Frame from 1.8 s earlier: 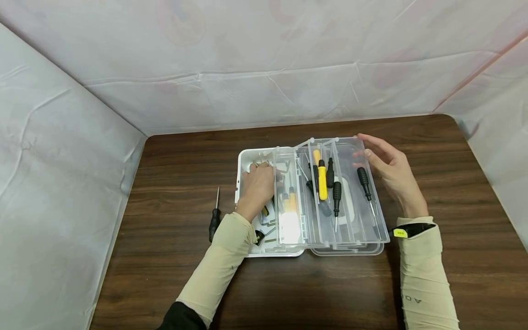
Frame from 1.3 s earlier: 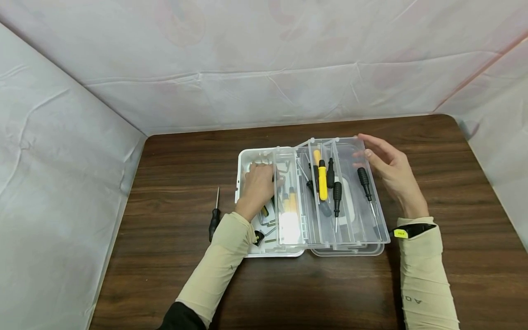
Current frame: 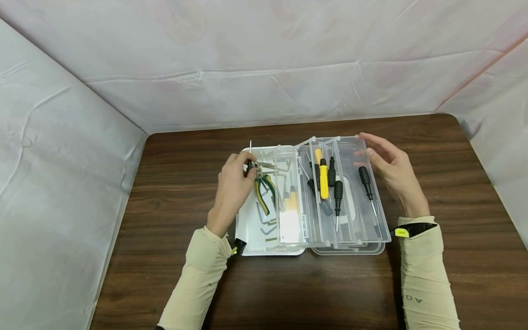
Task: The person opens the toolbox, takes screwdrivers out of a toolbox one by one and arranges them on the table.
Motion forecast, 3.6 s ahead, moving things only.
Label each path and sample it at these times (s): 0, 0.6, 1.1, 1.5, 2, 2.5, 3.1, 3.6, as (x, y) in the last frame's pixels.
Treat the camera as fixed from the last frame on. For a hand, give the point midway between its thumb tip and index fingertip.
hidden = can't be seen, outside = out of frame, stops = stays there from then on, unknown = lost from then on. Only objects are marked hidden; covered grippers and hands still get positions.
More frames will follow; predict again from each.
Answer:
small slim black screwdriver: (249, 163) (215, 180) (200, 203) stops
left hand: (253, 164) (215, 180) (199, 203) (201, 207) (203, 208) (204, 196) (253, 184) unknown

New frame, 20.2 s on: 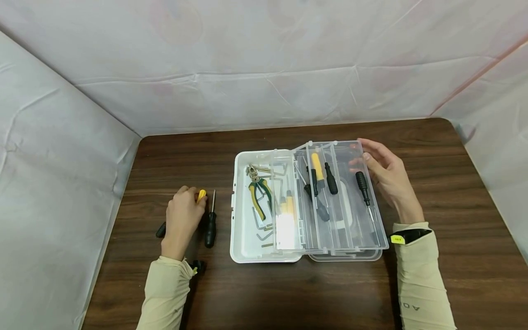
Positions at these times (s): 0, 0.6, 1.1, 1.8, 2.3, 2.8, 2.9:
left hand: (198, 197) (202, 193) (202, 195) (203, 195) (219, 174) (253, 164) unknown

